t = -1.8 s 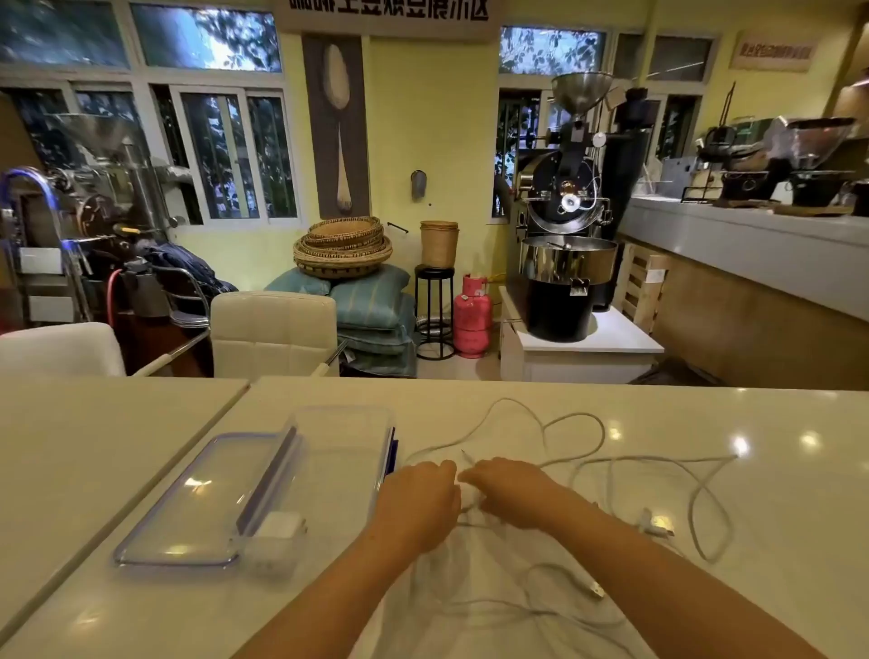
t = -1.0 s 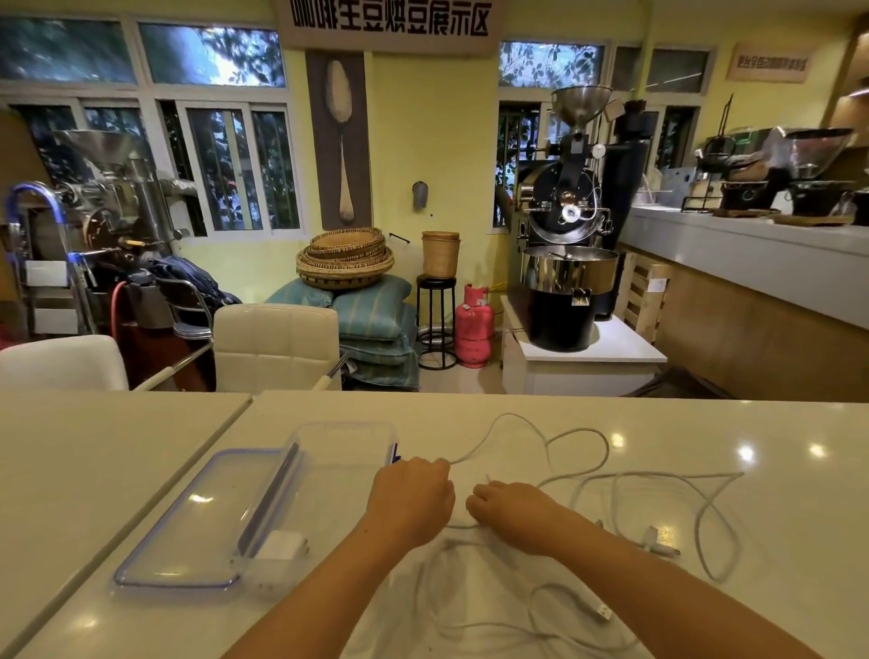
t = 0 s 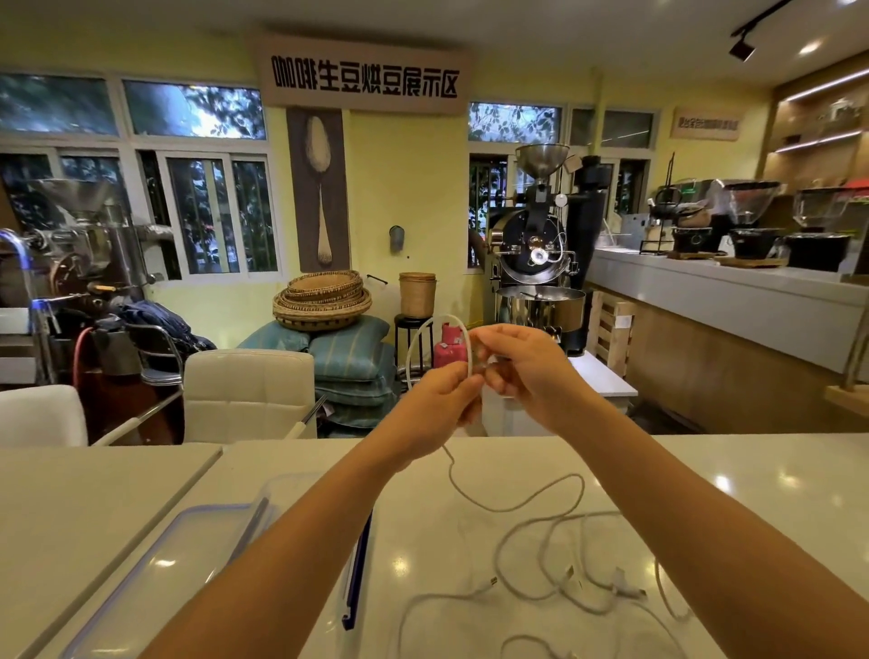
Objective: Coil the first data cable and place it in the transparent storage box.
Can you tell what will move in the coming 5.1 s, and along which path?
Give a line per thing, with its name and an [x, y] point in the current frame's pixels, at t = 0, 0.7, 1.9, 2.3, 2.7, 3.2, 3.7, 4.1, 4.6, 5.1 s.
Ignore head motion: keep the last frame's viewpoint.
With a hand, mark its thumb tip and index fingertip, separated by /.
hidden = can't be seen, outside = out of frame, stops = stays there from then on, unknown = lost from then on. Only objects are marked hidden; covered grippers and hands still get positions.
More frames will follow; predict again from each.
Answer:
white data cable: [468, 492] [429, 407] [480, 341] [490, 366] [429, 348] [469, 372] [476, 363] [418, 343] [478, 380] [466, 353]
left hand: [480, 369]/[498, 389] [453, 272]/[472, 300] [471, 342]/[494, 379] [499, 334]/[523, 356] [446, 323]/[462, 339] [471, 363]/[490, 391] [487, 330]/[501, 356] [438, 336]/[449, 356] [478, 357]/[501, 388] [490, 343]/[506, 358]
right hand: [476, 329]/[462, 343] [428, 424]/[427, 436] [487, 303]/[500, 305] [468, 329]/[468, 354] [434, 428]/[418, 439] [477, 323]/[490, 325] [443, 377]/[431, 388] [445, 412]/[430, 430] [484, 319]/[499, 322] [439, 422]/[440, 441]

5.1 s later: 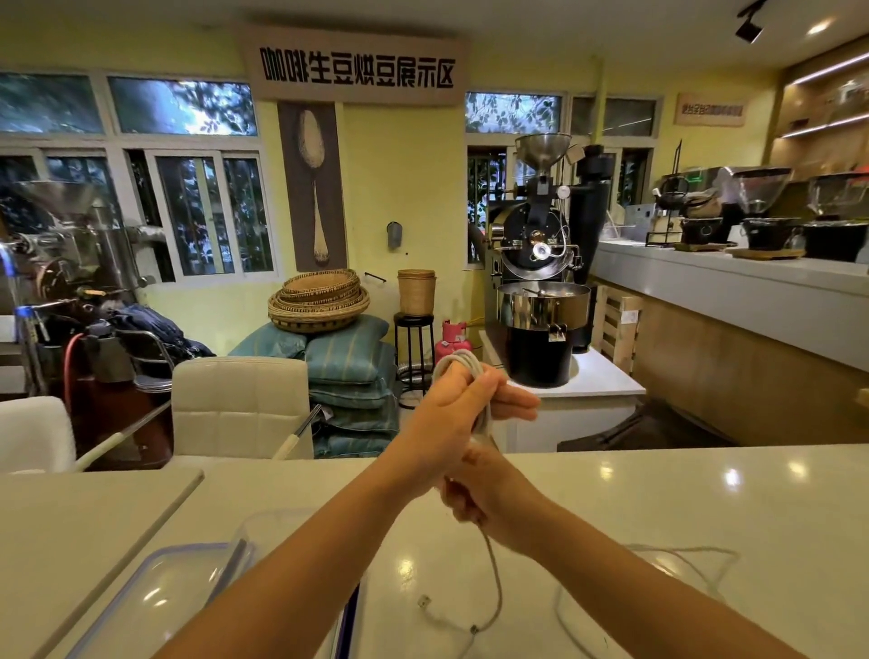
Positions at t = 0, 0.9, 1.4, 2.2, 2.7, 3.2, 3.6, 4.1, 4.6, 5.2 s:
white data cable: [468, 380] [486, 431] [453, 388] [457, 450] [463, 475] [458, 485] [458, 479] [455, 478] [436, 479] [326, 503]
left hand: [498, 370]/[517, 391] [505, 415]/[514, 448] [478, 379]/[495, 401] [489, 437]/[499, 446] [475, 456]/[494, 459] [464, 448]/[481, 461] [463, 449]/[479, 452] [457, 442]/[475, 454] [437, 440]/[446, 450] [324, 466]/[330, 465]
right hand: [438, 458]/[439, 485] [497, 358]/[501, 368] [419, 487]/[399, 473] [463, 446]/[462, 445] [455, 446]/[462, 453] [471, 469]/[452, 461] [458, 474]/[460, 457] [451, 454]/[461, 435] [437, 451]/[437, 444] [334, 479]/[337, 479]

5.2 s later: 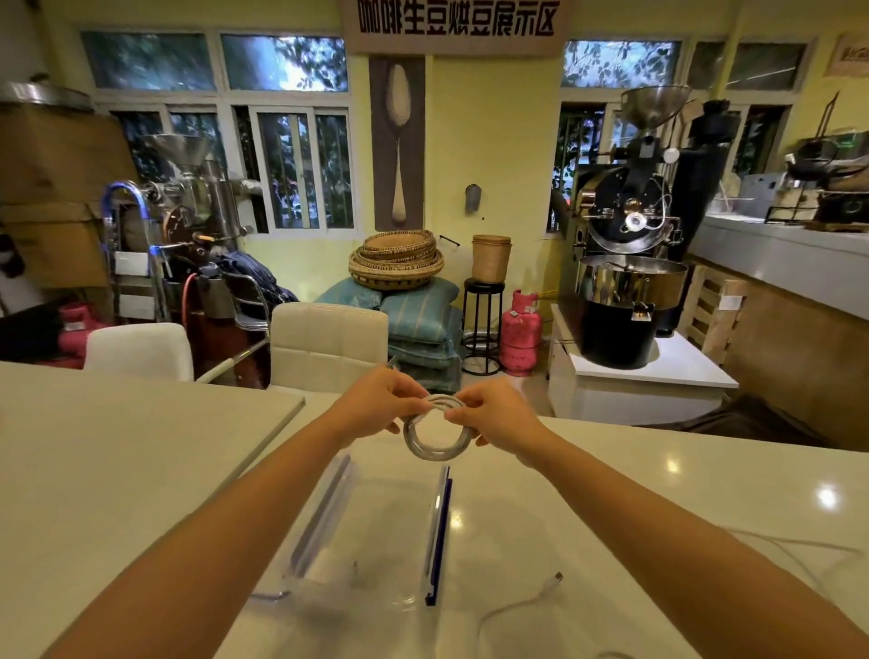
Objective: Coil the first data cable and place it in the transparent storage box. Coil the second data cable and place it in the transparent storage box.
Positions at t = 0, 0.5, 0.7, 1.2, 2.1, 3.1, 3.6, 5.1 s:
white data cable: [437, 428] [375, 491] [378, 495] [381, 496] [381, 491] [395, 496] stops
white data cable: [794, 557] [794, 557] [794, 557] [794, 557] [794, 557] [794, 557] outside [684, 338]
left hand: [431, 398]/[433, 399] [364, 475]/[363, 465] [363, 475]/[368, 466] [369, 470]/[366, 464] [370, 463]/[367, 459] [636, 568]/[630, 544] [666, 582]/[659, 575] [705, 227]/[736, 212]
right hand: [439, 410]/[440, 412] [381, 472]/[394, 474] [386, 475]/[389, 475] [395, 475]/[395, 473] [405, 453]/[400, 442] [721, 562]/[703, 529] [734, 620]/[708, 594] [576, 330]/[570, 327]

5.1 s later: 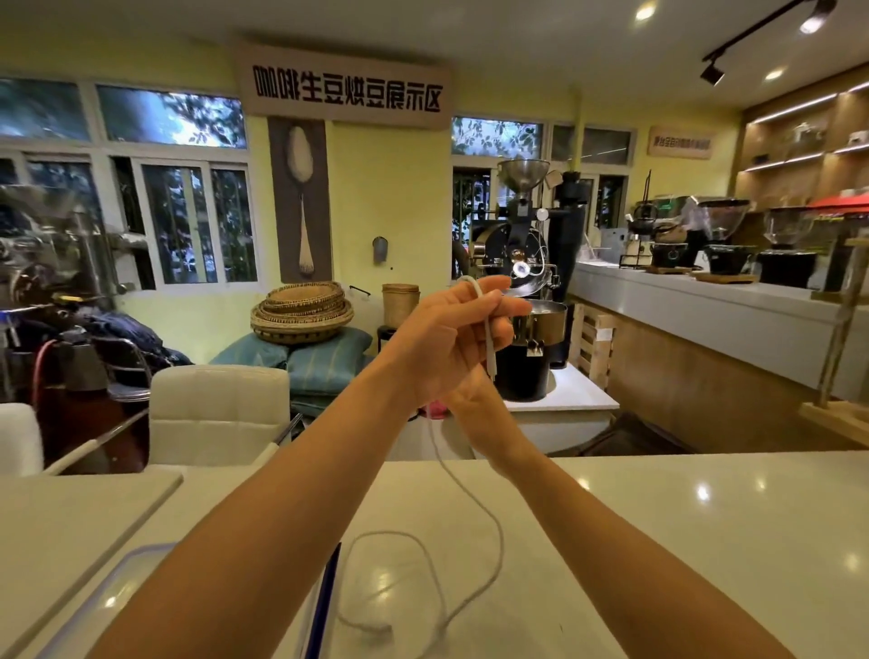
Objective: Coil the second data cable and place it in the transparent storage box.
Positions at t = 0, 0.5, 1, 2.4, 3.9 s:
white data cable: [455, 394] [425, 370] [468, 357] [421, 391] [495, 384]
left hand: [501, 294]/[518, 283] [437, 306]/[442, 298] [455, 350]/[460, 358] [439, 325]/[439, 347] [486, 380]/[480, 401]
right hand: [432, 381]/[430, 378] [416, 397]/[419, 393] [461, 349]/[463, 342] [440, 436]/[420, 432] [507, 385]/[498, 400]

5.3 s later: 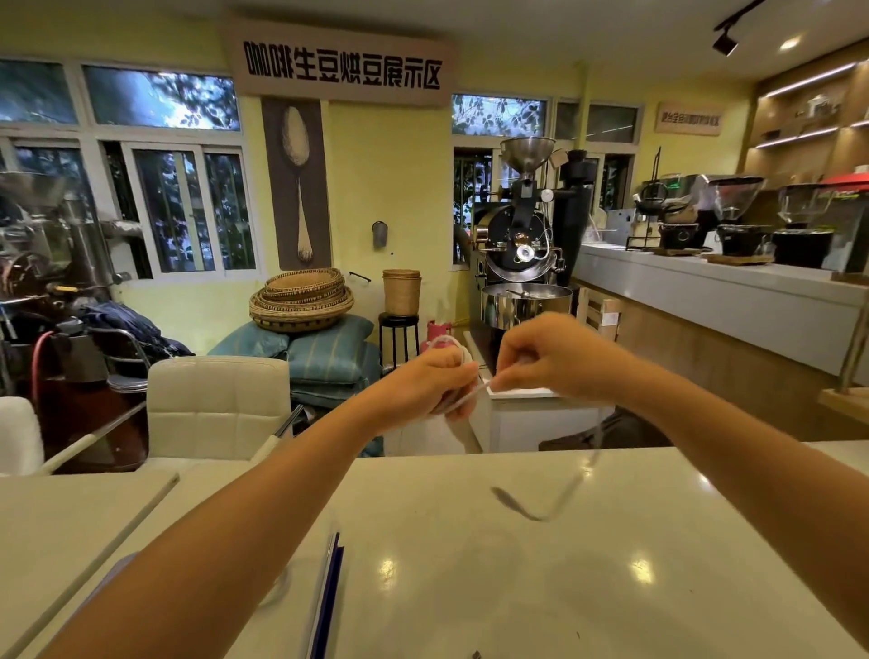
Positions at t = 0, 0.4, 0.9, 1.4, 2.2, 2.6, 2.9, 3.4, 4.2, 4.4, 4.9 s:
white data cable: [464, 383] [485, 375] [466, 354] [447, 379] [486, 368] [449, 362] [442, 360] [429, 369] [448, 394] [449, 384] [445, 395]
left hand: [476, 365]/[469, 391] [499, 356]/[508, 375] [482, 311]/[493, 329] [457, 361]/[454, 389] [500, 350]/[496, 370] [436, 308]/[447, 331] [416, 326]/[438, 338] [400, 344]/[421, 347] [433, 355]/[447, 374] [428, 346]/[444, 365] [415, 355]/[434, 376]
right hand: [479, 382]/[487, 383] [497, 320]/[505, 336] [415, 426]/[410, 408] [529, 336]/[521, 354] [494, 328]/[460, 335] [479, 350]/[466, 347] [477, 351]/[475, 343] [455, 383]/[457, 372] [462, 423]/[467, 417] [457, 391]/[449, 387] [437, 400]/[438, 397]

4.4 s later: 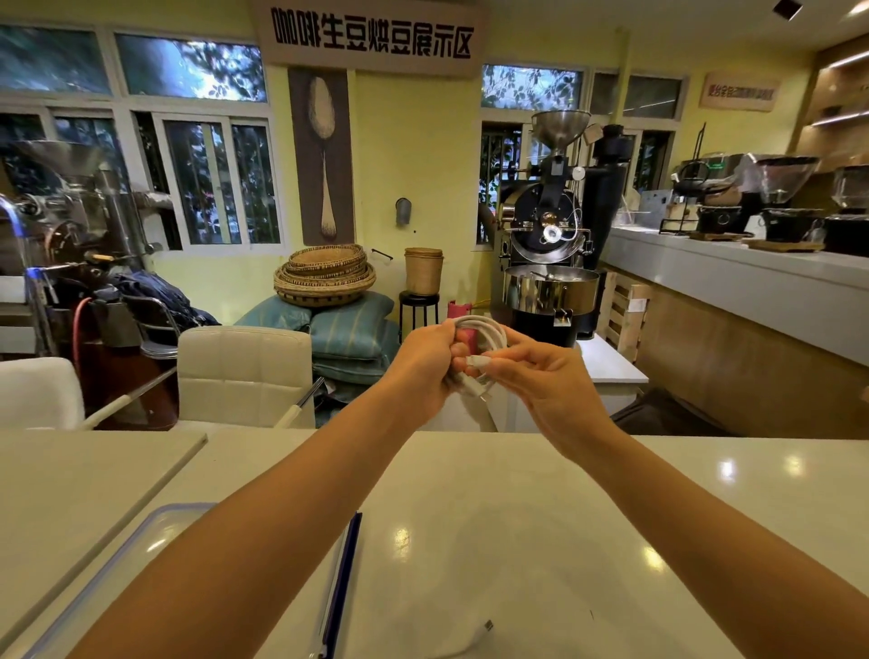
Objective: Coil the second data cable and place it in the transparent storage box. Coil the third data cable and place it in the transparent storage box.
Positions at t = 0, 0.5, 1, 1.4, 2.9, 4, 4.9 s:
white data cable: [475, 356] [469, 368] [433, 390] [386, 393] [260, 593] [249, 593] hidden
white data cable: [471, 643] [471, 643] [471, 643] [471, 643] [471, 643] [471, 643] outside
left hand: [453, 320]/[469, 338] [439, 329]/[458, 349] [421, 353]/[434, 383] [369, 371]/[368, 383] [247, 566]/[250, 546] [456, 579]/[451, 569] [466, 419]/[475, 470]
right hand: [481, 365]/[474, 360] [460, 375]/[461, 372] [445, 394]/[433, 397] [398, 397]/[409, 370] [289, 568]/[304, 570] [479, 545]/[468, 515] [513, 438]/[518, 442]

